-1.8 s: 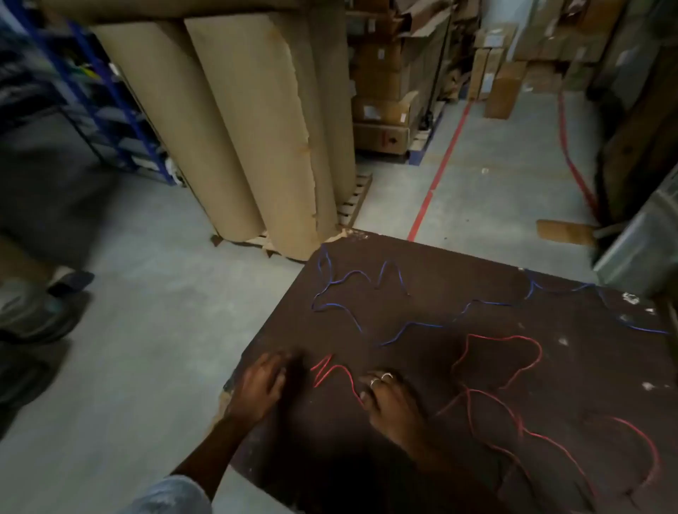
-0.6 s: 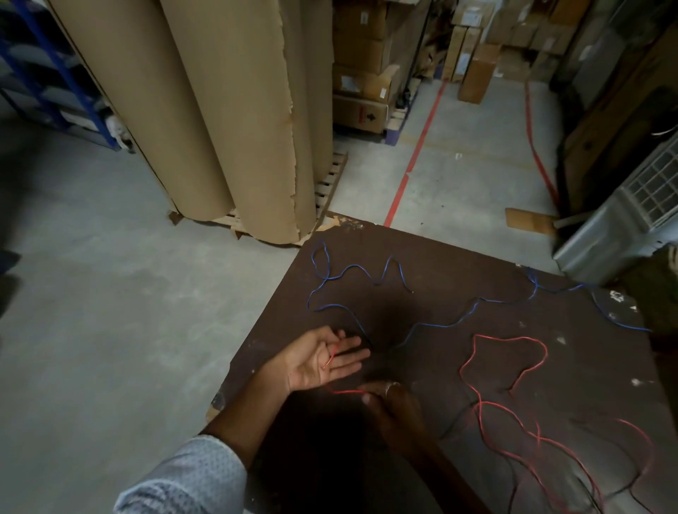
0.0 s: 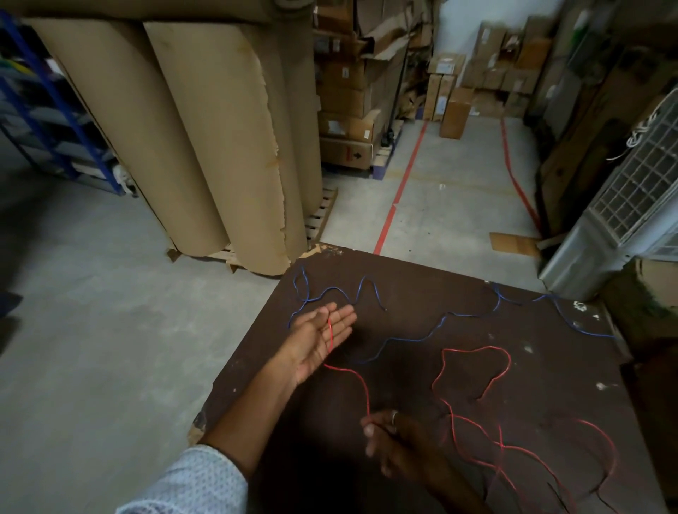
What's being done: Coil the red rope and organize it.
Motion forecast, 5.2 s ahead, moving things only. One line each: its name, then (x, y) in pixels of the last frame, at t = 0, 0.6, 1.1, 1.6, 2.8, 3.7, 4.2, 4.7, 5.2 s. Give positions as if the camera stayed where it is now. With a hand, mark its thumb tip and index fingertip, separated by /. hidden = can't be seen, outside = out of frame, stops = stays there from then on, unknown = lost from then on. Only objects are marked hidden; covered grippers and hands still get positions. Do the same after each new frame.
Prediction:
red rope: (449, 413) (441, 388) (445, 367) (427, 367) (384, 340) (374, 255) (402, 282) (414, 282) (354, 240)
left hand: (328, 310)/(340, 307) (390, 330)/(392, 370) (396, 282)/(410, 286) (399, 305)/(407, 316) (346, 244)/(369, 247) (344, 203)/(399, 227) (380, 246)/(410, 270) (397, 247)/(456, 293) (339, 207)/(367, 222)
right hand: (369, 429)/(364, 428) (445, 336)/(439, 335) (411, 359)/(393, 388) (448, 386)/(449, 415) outside/(333, 501) (403, 336)/(386, 369) (488, 350)/(461, 356) (452, 256)/(443, 279) (413, 376)/(393, 397)

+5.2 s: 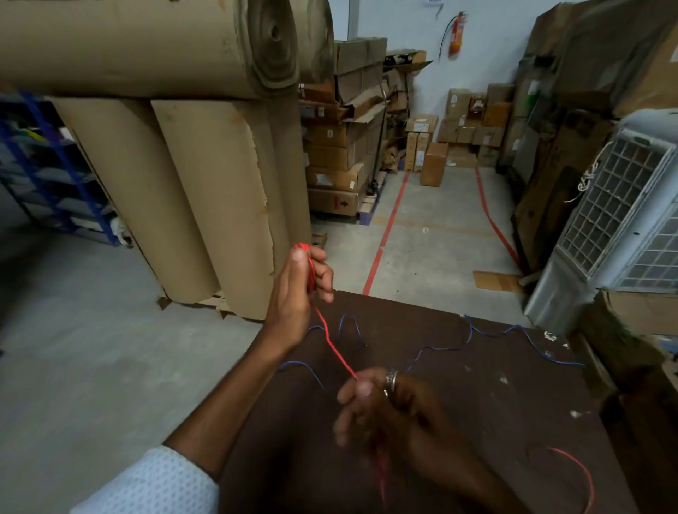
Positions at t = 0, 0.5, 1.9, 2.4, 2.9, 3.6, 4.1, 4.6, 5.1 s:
red rope: (309, 273) (359, 314) (379, 354) (343, 304) (322, 325) (354, 309) (319, 289) (370, 336) (320, 286)
left hand: (298, 248)/(325, 260) (348, 286)/(373, 321) (374, 325)/(403, 358) (316, 270)/(371, 289) (314, 296)/(339, 308) (323, 282)/(377, 314) (311, 257)/(335, 275) (348, 302)/(390, 344) (298, 258)/(337, 275)
right hand: (356, 385)/(342, 405) (407, 248)/(405, 252) (422, 316)/(419, 324) (369, 366)/(364, 383) (382, 400)/(375, 434) (381, 326)/(378, 351) (360, 391)/(348, 417) (418, 232)/(413, 255) (345, 389)/(335, 412)

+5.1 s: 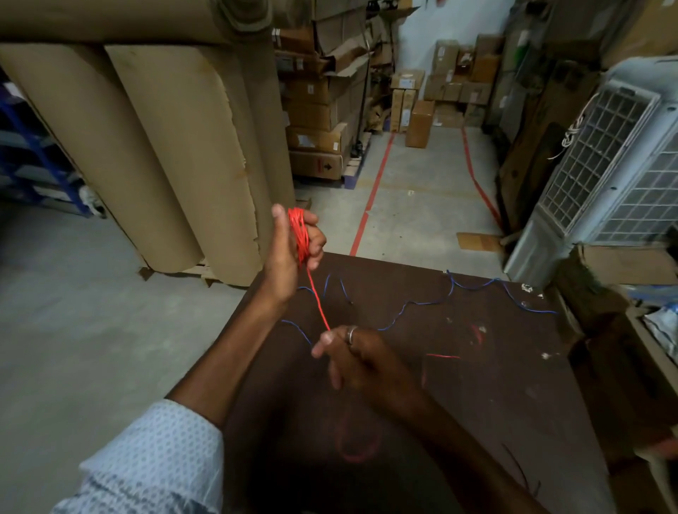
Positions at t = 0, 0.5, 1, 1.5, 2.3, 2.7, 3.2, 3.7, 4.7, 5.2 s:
red rope: (300, 235) (350, 267) (333, 230) (312, 234) (314, 234) (283, 251) (327, 281) (346, 259) (327, 248) (335, 243)
left hand: (275, 206)/(318, 223) (343, 237)/(368, 269) (302, 196)/(356, 225) (297, 211)/(327, 229) (277, 197)/(335, 225) (250, 224)/(290, 228) (320, 250)/(348, 276) (315, 225)/(368, 257) (313, 215)/(353, 249) (306, 207)/(368, 236)
right hand: (329, 335)/(320, 357) (398, 178)/(394, 213) (347, 272)/(339, 299) (349, 297)/(343, 319) (352, 281)/(346, 298) (309, 343)/(308, 358) (364, 203)/(362, 229) (376, 216)/(374, 226) (336, 256)/(343, 268) (365, 233)/(358, 244)

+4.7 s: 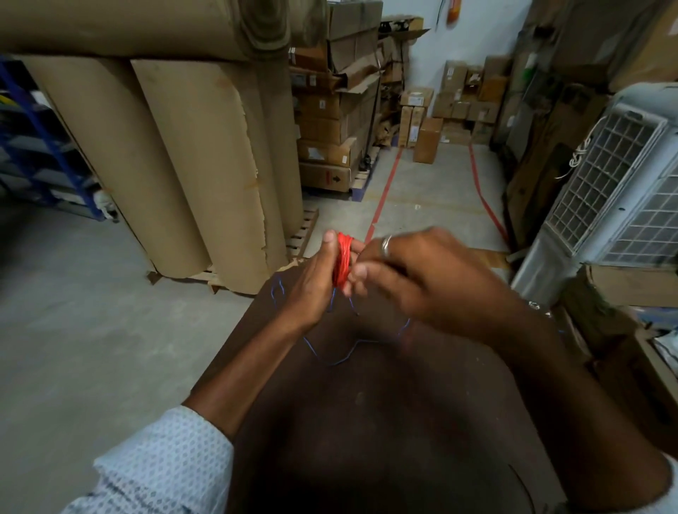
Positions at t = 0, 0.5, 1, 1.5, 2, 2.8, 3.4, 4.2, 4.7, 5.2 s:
red rope: (343, 259) (350, 255) (324, 263) (318, 254) (364, 295) (334, 273) (368, 307) (371, 343) (375, 352) (380, 362)
left hand: (330, 227)/(367, 261) (325, 219)/(382, 249) (310, 234)/(343, 245) (295, 223)/(336, 238) (363, 257)/(390, 301) (301, 238)/(361, 256) (350, 280)/(395, 308) (360, 304)/(359, 329) (362, 312)/(362, 312) (360, 294)/(363, 322)
right hand: (354, 267)/(359, 279) (378, 246)/(371, 256) (349, 360)/(344, 352) (377, 350)/(384, 362) (436, 286)/(442, 292) (365, 333)/(355, 339) (372, 327)/(386, 328) (404, 342)/(400, 347) (386, 343)/(397, 314) (382, 345)/(376, 328)

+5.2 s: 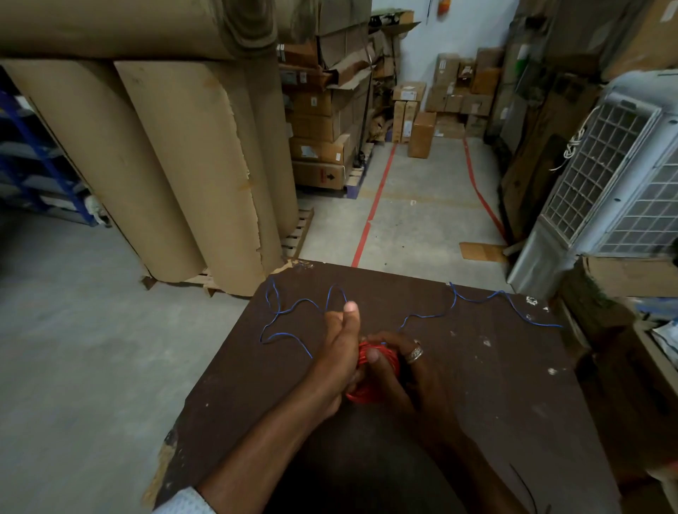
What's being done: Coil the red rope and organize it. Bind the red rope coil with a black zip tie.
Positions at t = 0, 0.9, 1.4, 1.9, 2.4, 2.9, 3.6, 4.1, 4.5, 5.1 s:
red rope: (373, 371) (390, 358) (410, 374) (436, 422) (451, 435) (451, 431) (444, 397) stops
black zip tie: (527, 489) (527, 489) (527, 489) (527, 489) (531, 485) (536, 467) (497, 432) (498, 390) (484, 376) (482, 375)
left hand: (352, 300)/(356, 328) (373, 331)/(388, 355) (396, 344)/(402, 360) (423, 384)/(421, 408) (437, 397)/(434, 424) (436, 392)/(438, 417) (430, 361)/(427, 382) (433, 362)/(433, 385) (432, 362)/(431, 387) (430, 362)/(435, 382)
right hand: (374, 353)/(368, 336) (405, 335)/(405, 342) (433, 353)/(429, 357) (507, 479)/(502, 490) (530, 498)/(541, 506) (538, 477)/(532, 470) (475, 458)/(467, 437) (471, 407)/(467, 403) (466, 394)/(464, 386) (465, 397)/(462, 391)

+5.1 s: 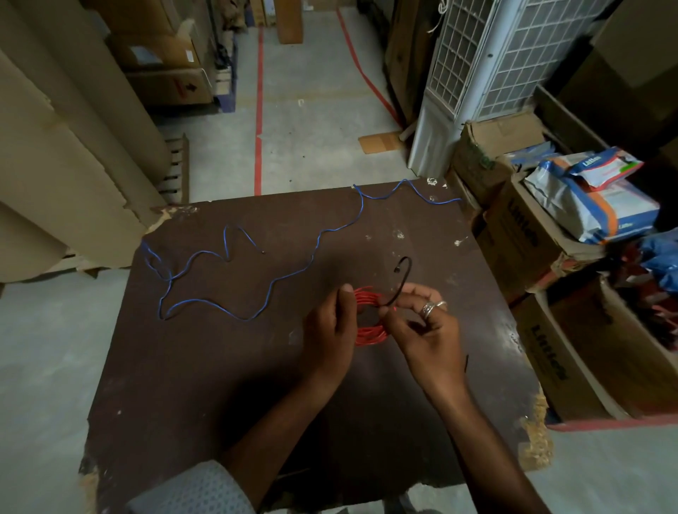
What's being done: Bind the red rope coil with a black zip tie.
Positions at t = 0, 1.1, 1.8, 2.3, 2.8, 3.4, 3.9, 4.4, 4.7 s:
red rope: (368, 317) (357, 335) (355, 337) (345, 316) (357, 314) (357, 316) (346, 320) (366, 335) (359, 319)
black zip tie: (398, 290) (373, 312) (382, 332) (376, 328) (380, 320) (377, 317) (380, 317) (374, 289) (366, 274)
left hand: (345, 288)/(356, 305) (341, 306)/(352, 317) (355, 300)/(353, 309) (362, 295)/(363, 290) (369, 293)/(364, 297) (364, 293)/(357, 304) (361, 298)/(360, 296) (346, 292)/(364, 289) (333, 282)/(352, 279)
right hand: (387, 311)/(384, 306) (365, 336)/(360, 331) (394, 292)/(394, 297) (397, 298)/(392, 287) (389, 295)/(389, 284) (379, 292)/(378, 285) (392, 294)/(397, 284) (402, 247)/(401, 247) (387, 234)/(383, 232)

